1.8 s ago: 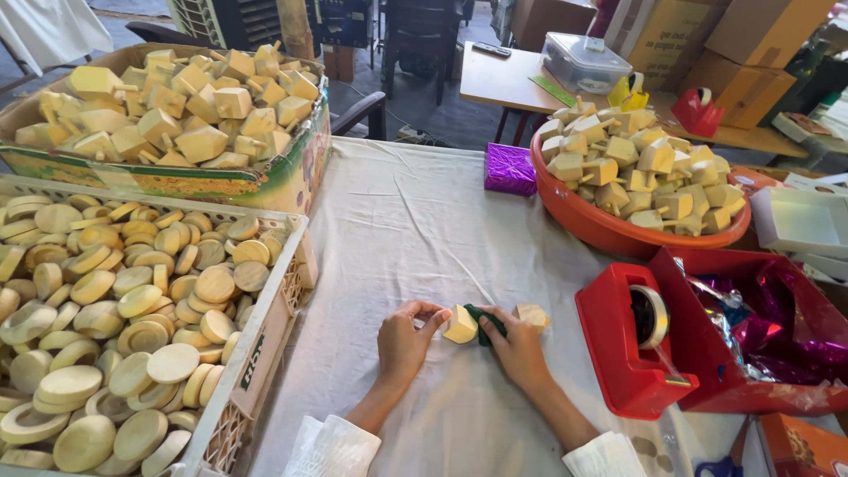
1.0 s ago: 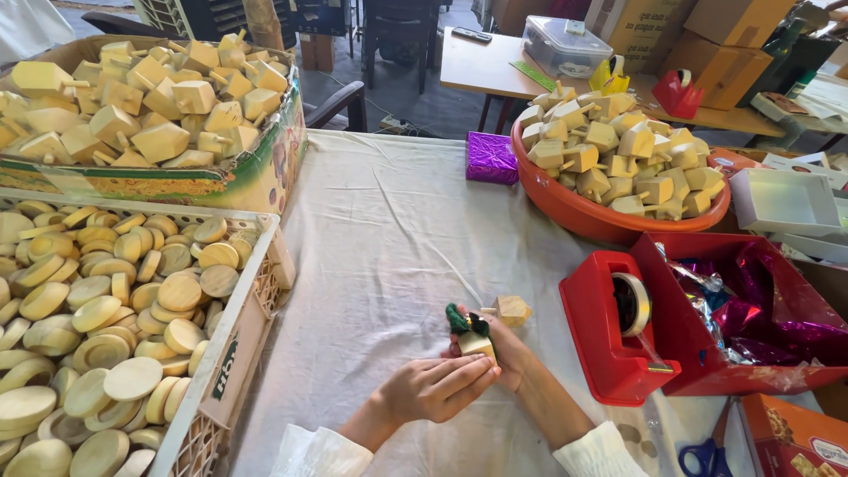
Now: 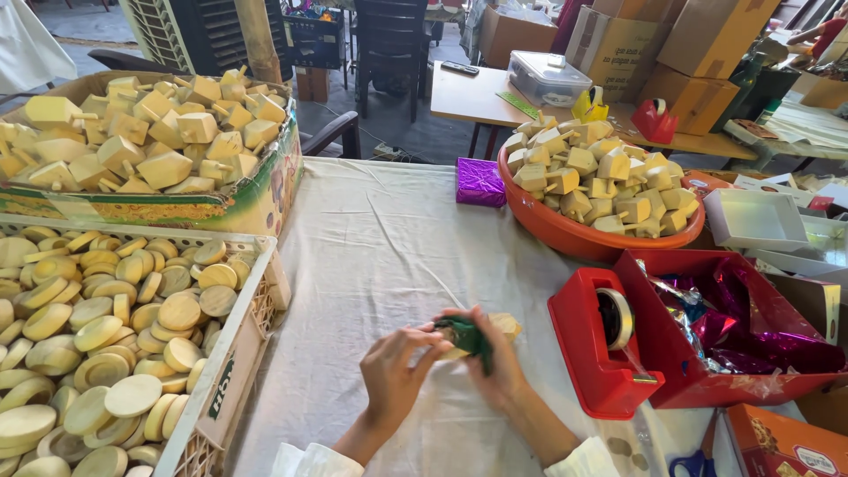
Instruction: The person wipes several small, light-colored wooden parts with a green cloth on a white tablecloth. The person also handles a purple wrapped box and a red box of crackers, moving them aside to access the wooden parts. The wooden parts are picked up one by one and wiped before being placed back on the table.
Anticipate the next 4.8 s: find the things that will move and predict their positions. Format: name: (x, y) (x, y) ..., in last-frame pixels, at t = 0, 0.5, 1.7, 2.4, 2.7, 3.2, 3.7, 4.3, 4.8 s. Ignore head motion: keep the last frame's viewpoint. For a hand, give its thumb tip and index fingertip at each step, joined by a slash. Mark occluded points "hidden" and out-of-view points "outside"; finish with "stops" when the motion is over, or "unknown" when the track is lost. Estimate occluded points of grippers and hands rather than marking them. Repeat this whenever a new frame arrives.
green cloth: (465, 337) (497, 336) (464, 331) (474, 324) (474, 328) (465, 338) (455, 345) (462, 332) (427, 346)
light wooden spinning top: (450, 347) (464, 353) (460, 361) (457, 333) (453, 343) (434, 341) (432, 338) (432, 341) hidden
left hand: (447, 346)/(437, 339) (468, 372)/(450, 362) (446, 338)/(444, 333) (470, 365)/(457, 328) (467, 367)/(442, 312) (446, 359)/(424, 309) (452, 369)/(440, 308) (451, 360)/(428, 310) (442, 360)/(416, 314)
right hand: (480, 307)/(448, 314) (516, 302)/(500, 327) (472, 319)/(456, 321) (480, 312)/(460, 308) (473, 318)/(461, 319) (462, 336)/(465, 312) (466, 326)/(465, 313) (454, 333)/(455, 322) (442, 353)/(430, 330)

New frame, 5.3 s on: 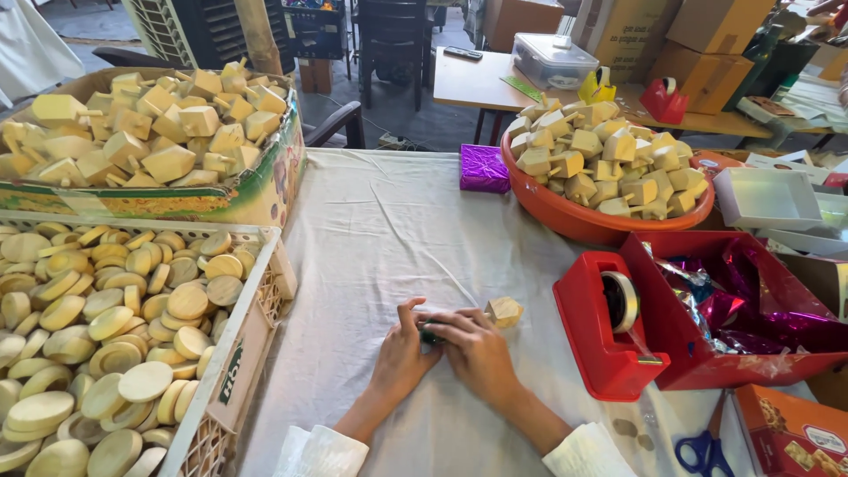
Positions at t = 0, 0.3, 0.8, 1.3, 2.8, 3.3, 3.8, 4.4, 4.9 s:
green cloth: (429, 333) (442, 327) (446, 340) (488, 305) (457, 322) (460, 333) (448, 351) (469, 332) (475, 329)
light wooden spinning top: hidden hidden (443, 320) (410, 301) (404, 305) stops
light wooden spinning top: (502, 311) (502, 311) (502, 311) hidden (452, 339) (447, 344) (449, 340) (451, 336) (455, 336)
left hand: (442, 346)/(420, 300) (444, 345)/(423, 303) (439, 343)/(424, 305) (411, 313)/(407, 294) (435, 341)/(441, 315) (438, 343)/(435, 297) (436, 342)/(436, 298) (440, 343)/(438, 298) (444, 344)/(445, 319)
right hand: (446, 345)/(429, 326) (448, 336)/(439, 318) (453, 349)/(446, 331) (478, 320)/(479, 294) (465, 326)/(459, 313) (458, 341)/(456, 330) (445, 359)/(444, 344) (466, 332)/(462, 321) (470, 330)/(468, 320)

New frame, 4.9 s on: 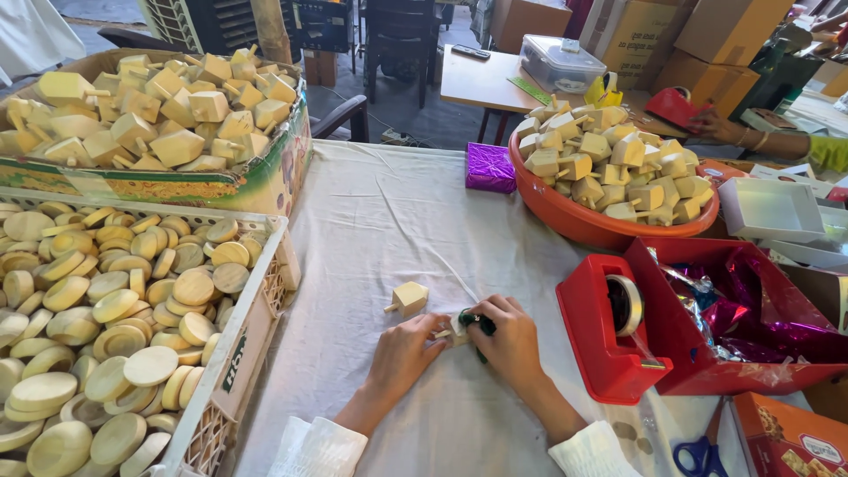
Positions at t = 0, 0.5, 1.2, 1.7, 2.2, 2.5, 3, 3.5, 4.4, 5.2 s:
green cloth: (477, 325) (460, 330) (465, 331) (465, 329) (471, 328) (485, 320) (485, 317) (488, 319) (453, 335) (483, 321)
left hand: (446, 339)/(448, 314) (444, 333)/(422, 312) (441, 332)/(420, 317) (441, 332)/(421, 318) (442, 333)/(421, 318) (445, 331)/(428, 312) (444, 339)/(432, 315) (450, 339)/(432, 332) (449, 343)/(433, 341) (448, 339)/(436, 338)
right hand: (473, 326)/(471, 315) (457, 335)/(449, 321) (463, 329)/(455, 314) (463, 331)/(454, 316) (470, 326)/(460, 309) (488, 311)/(479, 293) (488, 306)/(478, 292) (492, 311)/(481, 295) (461, 332)/(448, 319) (488, 311)/(476, 297)

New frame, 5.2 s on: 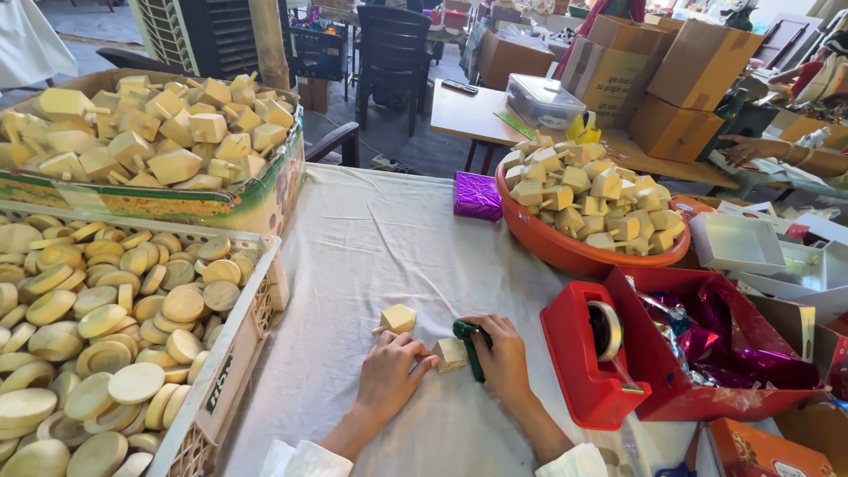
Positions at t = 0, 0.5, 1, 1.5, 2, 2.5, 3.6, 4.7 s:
green cloth: (470, 343) (454, 346) (465, 343) (469, 347) (466, 330) (476, 328) (477, 336) (501, 325)
light wooden spinning top: (449, 354) (437, 347) (443, 347) (445, 349) (451, 338) (440, 332) (456, 338) (451, 350)
left hand: (436, 361)/(423, 360) (430, 360)/(420, 354) (431, 361)/(421, 355) (430, 362)/(418, 358) (435, 352)/(427, 353) (430, 345)/(422, 349) (441, 355)/(435, 353) (441, 364)/(430, 361)
right hand: (476, 333)/(464, 319) (463, 343)/(450, 324) (471, 334)/(459, 319) (469, 338)/(459, 325) (471, 321)/(460, 320) (482, 317)/(473, 315) (486, 315)/(475, 310) (509, 310)/(508, 305)

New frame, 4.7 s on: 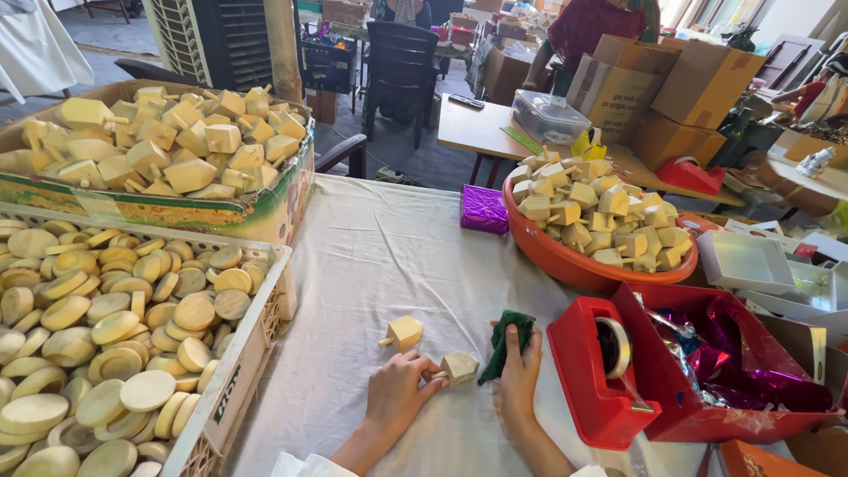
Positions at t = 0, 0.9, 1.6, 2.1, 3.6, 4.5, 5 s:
green cloth: (506, 342) (439, 361) (517, 320) hidden (480, 340) (479, 395) (472, 365)
light wooden spinning top: (404, 333) (404, 333) (404, 333) (404, 333) (419, 323) (456, 397) (446, 365)
light wooden spinning top: (458, 368) hidden (453, 351) stops
left hand: (445, 381)/(433, 377) (430, 355)/(422, 343) (435, 355)/(424, 334) (437, 353)/(428, 334) (405, 338)/(391, 320) (447, 397)/(441, 369) (430, 371)/(427, 366)
right hand: (514, 327)/(513, 321) (443, 363)/(442, 339) (532, 329)/(533, 316) (743, 357)/(758, 372) (474, 349)/(481, 332) (482, 396)/(474, 381) (488, 373)/(466, 354)

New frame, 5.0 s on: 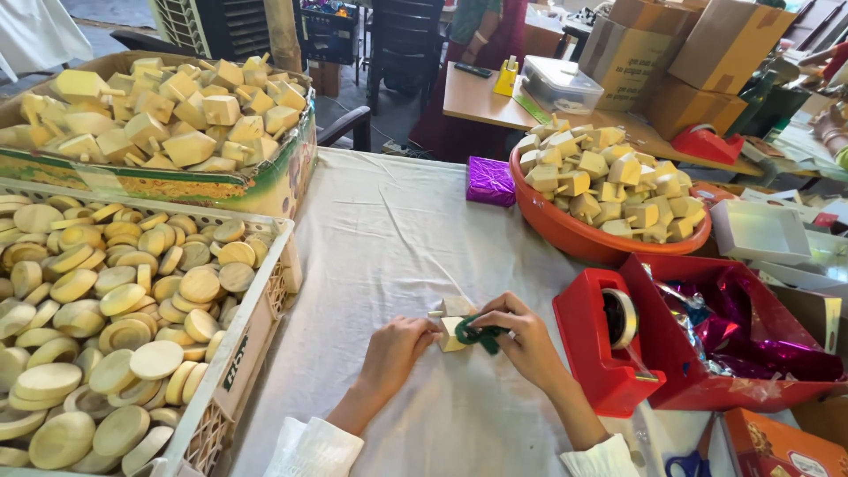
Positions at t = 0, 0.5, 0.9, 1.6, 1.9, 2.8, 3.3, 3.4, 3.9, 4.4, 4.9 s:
green cloth: (480, 333) (488, 331) (464, 335) (500, 319) (500, 321) (499, 325) stops
light wooden spinning top: (453, 333) (449, 330) (451, 343) (457, 336) (454, 331) (434, 277) (424, 302) stops
light wooden spinning top: (454, 309) (454, 309) (454, 309) (454, 309) (454, 309) (439, 256) (418, 282) stops
round wooden discs: hidden hidden hidden hidden hidden hidden hidden hidden hidden (229, 245) (195, 230)
left hand: (437, 338)/(435, 334) (433, 332)/(431, 339) (436, 336)/(434, 343) (437, 333)/(433, 338) (435, 326)/(428, 322) (436, 298)/(425, 240) (428, 295)/(415, 236) (384, 253)/(378, 242) (225, 295)/(240, 279) (228, 258)/(229, 237) (183, 219)/(197, 221)
right hand: (495, 340)/(473, 322) (511, 341)/(486, 333) (488, 342)/(465, 332) (517, 328)/(497, 318) (522, 324)/(503, 312) (518, 325)/(500, 317) stops

